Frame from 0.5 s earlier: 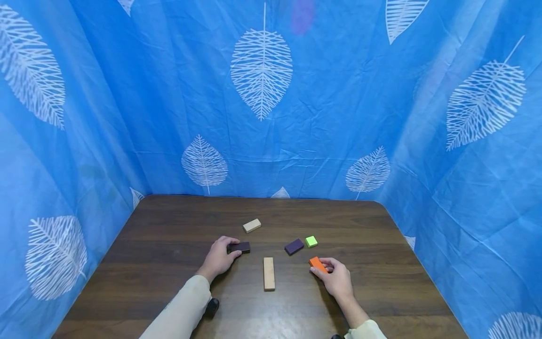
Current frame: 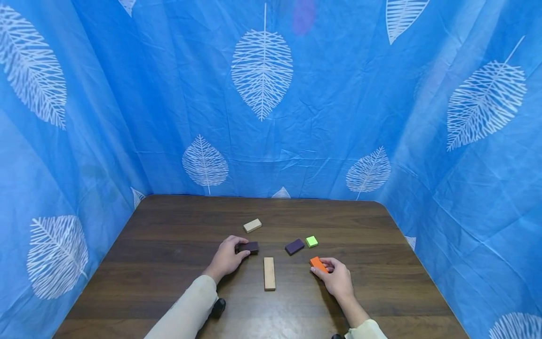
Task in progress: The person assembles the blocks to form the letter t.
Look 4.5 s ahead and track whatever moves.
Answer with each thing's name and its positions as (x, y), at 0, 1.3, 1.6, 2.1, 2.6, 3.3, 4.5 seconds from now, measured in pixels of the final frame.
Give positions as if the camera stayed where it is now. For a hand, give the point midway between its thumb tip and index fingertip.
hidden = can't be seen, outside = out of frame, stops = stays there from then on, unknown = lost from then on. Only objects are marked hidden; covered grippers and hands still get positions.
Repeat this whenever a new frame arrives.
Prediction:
dark purple block: (248, 247) (259, 252) stops
left hand: (250, 248) (262, 253) (269, 256) stops
right hand: (319, 266) (319, 266) (319, 266) (319, 266) (313, 251) (300, 245) (292, 253)

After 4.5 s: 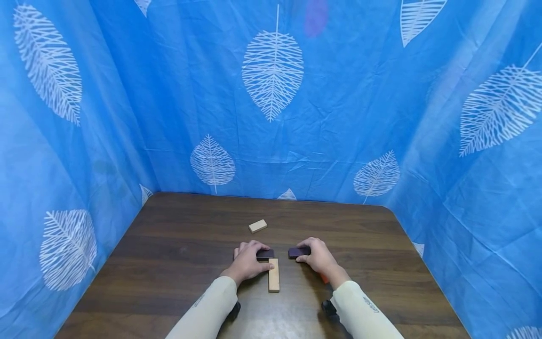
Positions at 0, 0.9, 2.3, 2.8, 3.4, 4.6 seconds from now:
dark purple block: (298, 252) (285, 253) stops
left hand: (273, 259) (273, 260) (273, 259) (274, 260) (258, 236) (259, 224)
right hand: (298, 255) (284, 257) (279, 261) stops

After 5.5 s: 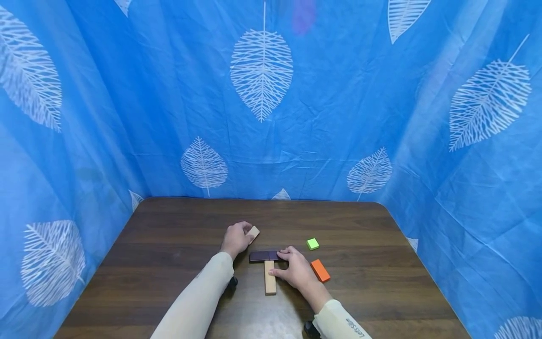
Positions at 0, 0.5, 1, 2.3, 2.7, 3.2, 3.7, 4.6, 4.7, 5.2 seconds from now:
short light wooden block: (252, 234) (254, 235) (263, 239) (269, 243) stops
left hand: (254, 232) (255, 233) (264, 236) (269, 247) (272, 255) stops

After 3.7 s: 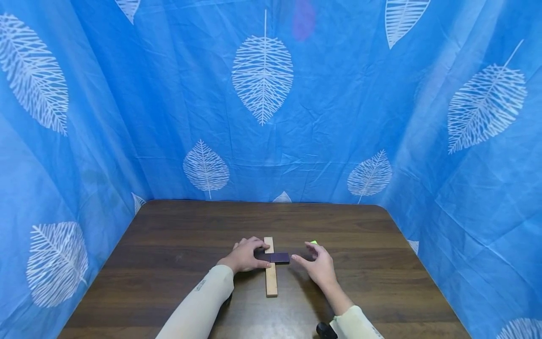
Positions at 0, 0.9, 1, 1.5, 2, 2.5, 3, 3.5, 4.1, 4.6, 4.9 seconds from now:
neon green square block: (313, 244) (314, 246) (313, 246) (312, 246) (311, 248) (300, 263) (285, 291) (277, 303) stops
right hand: (301, 251) (316, 249) (316, 249) (315, 248) (314, 251) (303, 267) (286, 297) (277, 308) stops

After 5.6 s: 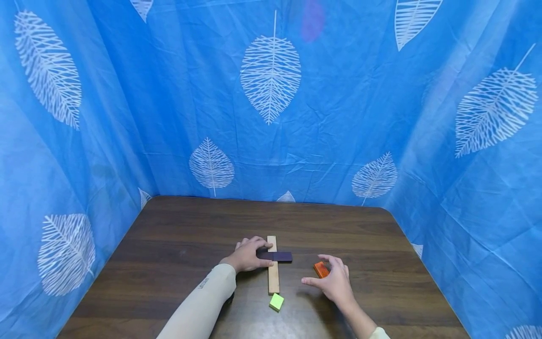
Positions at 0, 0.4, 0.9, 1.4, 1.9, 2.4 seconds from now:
orange block: (322, 270) (322, 270) (322, 271) (318, 276) (308, 284) (297, 295)
right hand: (312, 270) (322, 272) (322, 273) (317, 277) (306, 287) (295, 298)

